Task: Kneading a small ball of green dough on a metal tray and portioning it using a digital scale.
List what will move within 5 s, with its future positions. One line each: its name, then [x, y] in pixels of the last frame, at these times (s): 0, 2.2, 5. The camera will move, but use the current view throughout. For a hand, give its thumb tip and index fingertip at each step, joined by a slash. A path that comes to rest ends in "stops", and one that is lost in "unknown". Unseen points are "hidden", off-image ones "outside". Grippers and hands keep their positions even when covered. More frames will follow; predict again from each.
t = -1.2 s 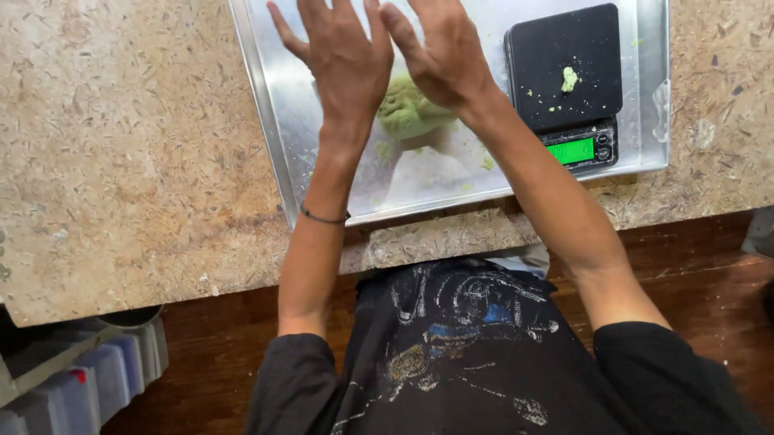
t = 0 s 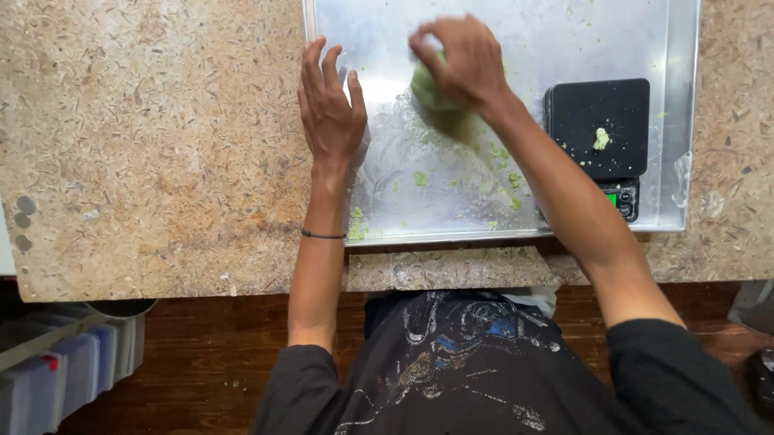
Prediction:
large green dough ball: [438, 85] hidden [353, 7]
left hand: [350, 74]/[338, 50] [341, 73]/[334, 52] [297, 61]/[313, 41]

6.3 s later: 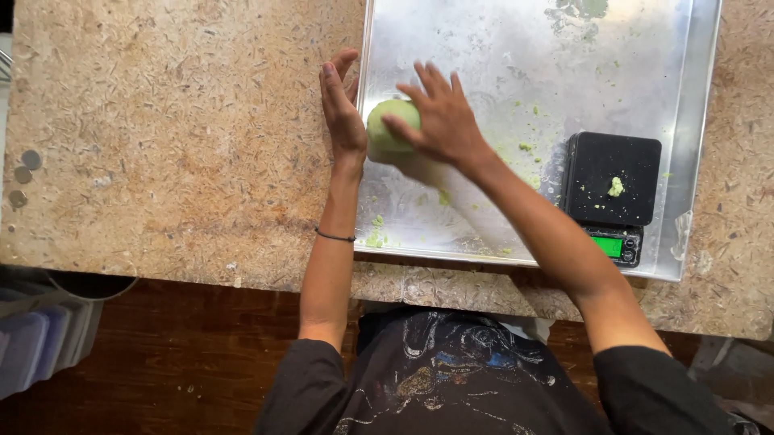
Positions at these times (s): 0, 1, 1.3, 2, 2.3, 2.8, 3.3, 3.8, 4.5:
large green dough ball: [395, 126] [399, 18] [396, 37] [439, 120] [435, 108] [436, 184] [430, 213] [481, 177] [488, 156]
right hand: [384, 117]/[396, 83] outside [365, 23]/outside [366, 131]/[381, 82] [358, 101]/[387, 62] [402, 192]/[416, 162] [424, 242]/[428, 185] [472, 214]/[484, 156] [463, 172]/[490, 123]

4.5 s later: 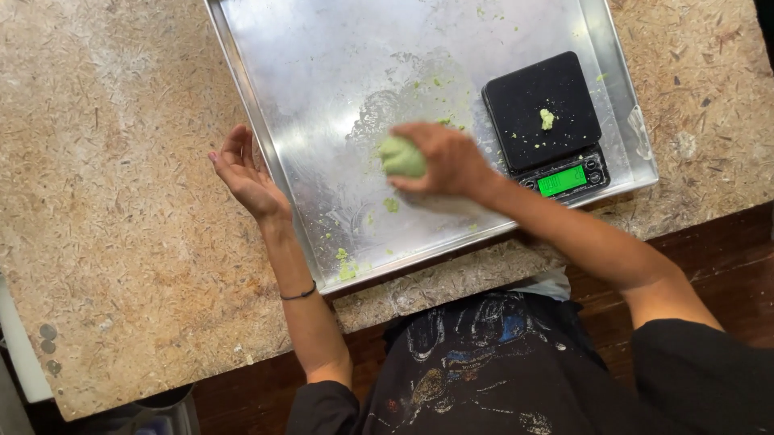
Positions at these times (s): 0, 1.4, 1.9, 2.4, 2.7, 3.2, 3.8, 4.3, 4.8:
large green dough ball: [408, 157] [434, 33] [437, 22] [440, 12] [442, 7] [413, 85] [426, 60] outside outside
right hand: [392, 182]/[394, 126] [392, 90]/[431, 4] unknown

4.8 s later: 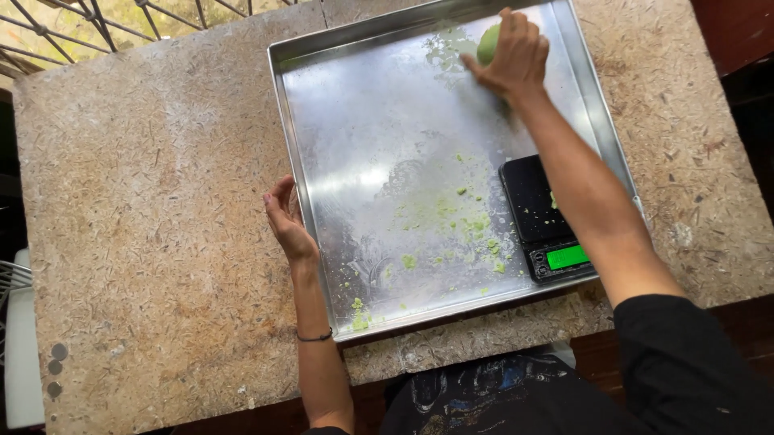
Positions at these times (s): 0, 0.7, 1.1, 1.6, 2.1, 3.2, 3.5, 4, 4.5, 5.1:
large green dough ball: [503, 47] [447, 148] [433, 191] [423, 237] [440, 136] [445, 137] [436, 188] [431, 246] [437, 202] [433, 132]
right hand: [458, 54]/[506, 16] [390, 160]/[418, 126] [404, 203]/[410, 159] [399, 280]/[397, 223] [439, 104]/[455, 83] [421, 186]/[434, 135] [411, 195]/[429, 144] [414, 265]/[420, 221] [435, 152]/[440, 122] [408, 85]/[422, 65]

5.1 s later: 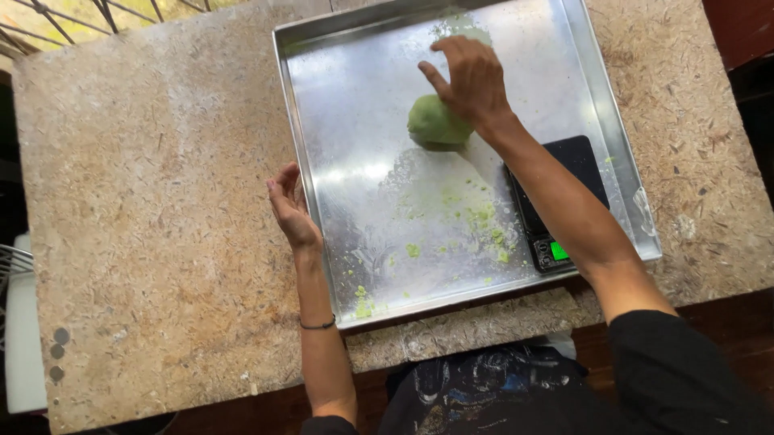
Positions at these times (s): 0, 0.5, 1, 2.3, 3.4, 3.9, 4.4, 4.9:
large green dough ball: [440, 121] [444, 47] [440, 103] [436, 97] [435, 180] [417, 100] [416, 82] [438, 189]
right hand: [416, 71]/[431, 51] [393, 67]/[422, 12] [392, 172]/[404, 125] [394, 69]/[416, 44] [408, 140]/[419, 114] [376, 112]/[400, 67] [371, 79]/[397, 61] [418, 246]/[418, 215]

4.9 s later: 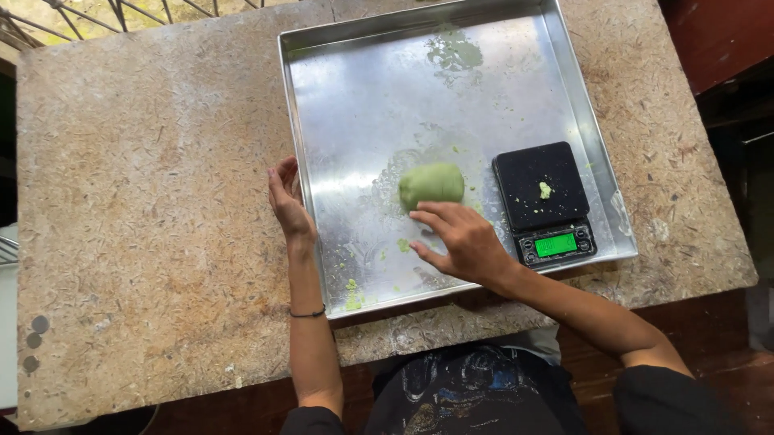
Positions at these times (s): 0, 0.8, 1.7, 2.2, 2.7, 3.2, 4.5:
large green dough ball: [432, 187] [418, 161] [397, 103] [413, 145] [424, 198] [417, 176] [443, 200]
left hand: [269, 170]/[292, 156] [273, 173]/[294, 159] [288, 169]/[296, 159] [302, 165]/[302, 158] [300, 169]/[313, 160] [348, 180]/[360, 167] [448, 227]/[459, 179]
right hand: [411, 241]/[412, 212] [397, 100]/[403, 92] [359, 90]/[375, 66] [391, 181]/[394, 138] [416, 225]/[409, 181] [423, 186]/[434, 146] [457, 211]/[459, 195]

